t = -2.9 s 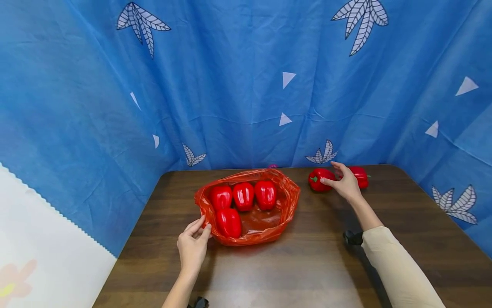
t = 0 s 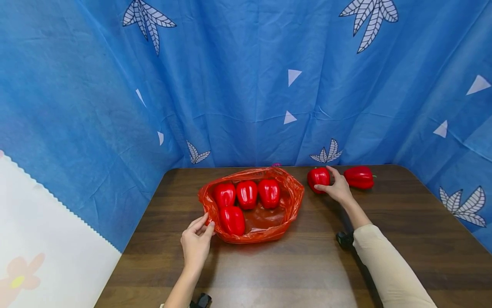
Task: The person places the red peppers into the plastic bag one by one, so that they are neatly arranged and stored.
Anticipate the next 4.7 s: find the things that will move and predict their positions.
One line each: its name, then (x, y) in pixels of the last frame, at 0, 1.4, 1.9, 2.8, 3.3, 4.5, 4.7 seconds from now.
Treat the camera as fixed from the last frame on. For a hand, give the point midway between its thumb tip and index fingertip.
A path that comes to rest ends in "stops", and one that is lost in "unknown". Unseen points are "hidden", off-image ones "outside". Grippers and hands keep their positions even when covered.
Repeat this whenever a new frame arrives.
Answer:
red bell pepper: (319, 179) (318, 176) (301, 178) (258, 207) (256, 212) (255, 218) (256, 218)
right hand: (324, 176) (325, 172) (307, 174) (260, 204) (257, 212) stops

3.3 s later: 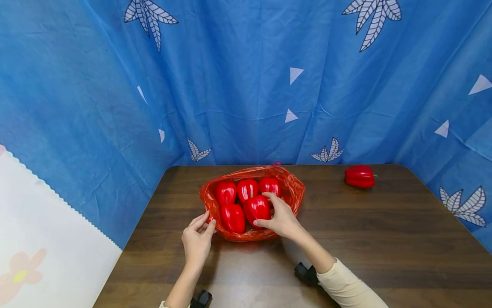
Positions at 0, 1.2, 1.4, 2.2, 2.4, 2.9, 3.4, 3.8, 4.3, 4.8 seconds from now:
right hand: (258, 210) (255, 214) (256, 212) (316, 176) (336, 175) (363, 180) (369, 176) (370, 172) stops

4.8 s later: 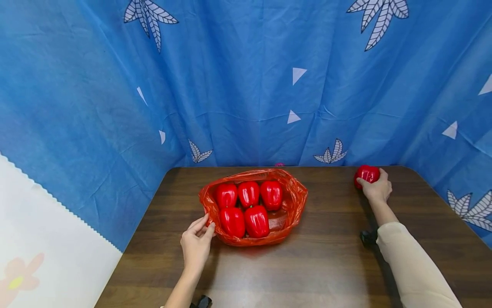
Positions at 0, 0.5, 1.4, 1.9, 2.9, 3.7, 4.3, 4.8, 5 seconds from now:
red bell pepper: (367, 176) (365, 179) (331, 167) (298, 182) (278, 208) (276, 209) (277, 213) stops
right hand: (375, 175) (374, 176) (340, 165) (305, 179) (279, 206) (278, 209) (278, 213) stops

